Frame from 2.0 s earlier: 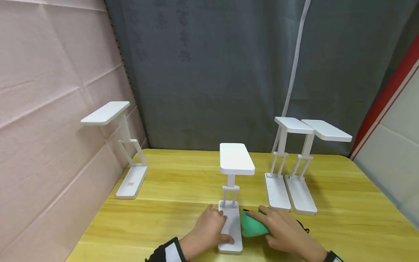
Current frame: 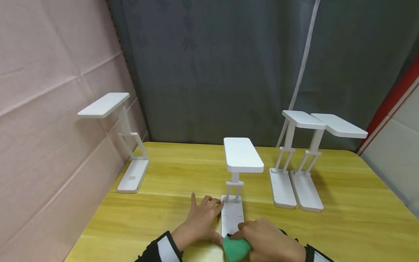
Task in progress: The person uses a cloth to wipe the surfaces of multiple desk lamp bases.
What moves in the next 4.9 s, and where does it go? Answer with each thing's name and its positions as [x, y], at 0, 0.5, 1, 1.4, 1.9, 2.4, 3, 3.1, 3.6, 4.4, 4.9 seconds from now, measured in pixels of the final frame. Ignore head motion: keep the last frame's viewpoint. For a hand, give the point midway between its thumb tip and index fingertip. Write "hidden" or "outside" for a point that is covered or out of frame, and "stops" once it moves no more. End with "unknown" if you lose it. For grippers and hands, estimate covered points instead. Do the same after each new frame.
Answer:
green cloth: [236, 249] [243, 213] [258, 259] [253, 198] [251, 219] [260, 238] [248, 202] [248, 213] [259, 257] [257, 259] [234, 258]
right hand: [240, 253] [247, 214] outside [261, 201] [257, 222] [264, 235] [256, 208] [256, 217] outside outside outside

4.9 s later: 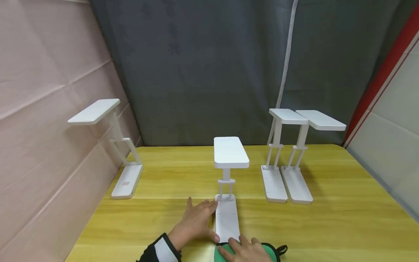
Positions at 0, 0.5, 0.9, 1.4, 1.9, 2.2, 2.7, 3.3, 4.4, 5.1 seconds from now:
green cloth: [229, 253] [255, 247] [234, 209] [242, 243] [230, 213] [226, 218] [242, 237] [244, 202] [269, 246] [272, 244]
small white desk lamp: [227, 181] [227, 182] [228, 182] [229, 183] [229, 183] [229, 183] [229, 182] [229, 183] [235, 170] [245, 151]
left hand: [220, 224] [220, 223] [220, 224] [221, 223] [222, 225] [222, 225] [221, 224] [221, 224] [230, 210] [239, 185]
right hand: outside [251, 247] [240, 208] [245, 244] [235, 215] [232, 220] [245, 235] [251, 204] [265, 258] [269, 255]

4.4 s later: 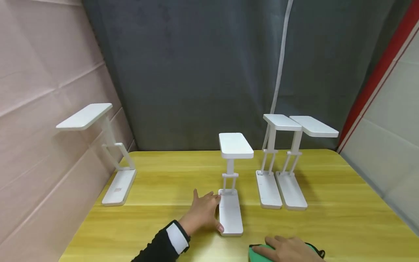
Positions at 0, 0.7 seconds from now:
small white desk lamp: [230, 175] [239, 155]
left hand: [224, 216] [233, 190]

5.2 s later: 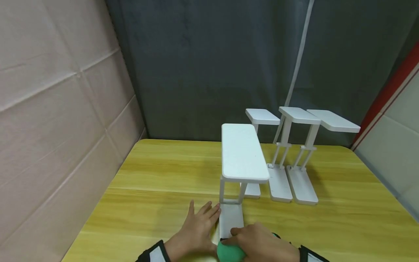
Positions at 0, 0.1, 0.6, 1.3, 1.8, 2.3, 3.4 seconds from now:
green cloth: [231, 252] [240, 258] [238, 225] [248, 220] [253, 252] [249, 210] [264, 242]
right hand: [226, 261] [232, 261] [240, 226] [248, 225] [248, 256] [258, 211] [260, 243]

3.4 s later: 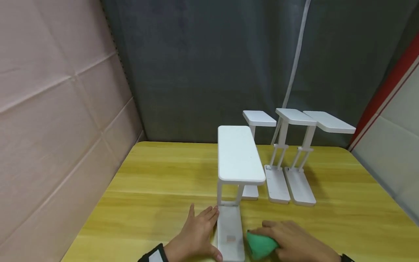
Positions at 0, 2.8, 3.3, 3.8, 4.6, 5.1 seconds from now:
green cloth: [262, 245] hidden [274, 256] [254, 234] [248, 261] [229, 231]

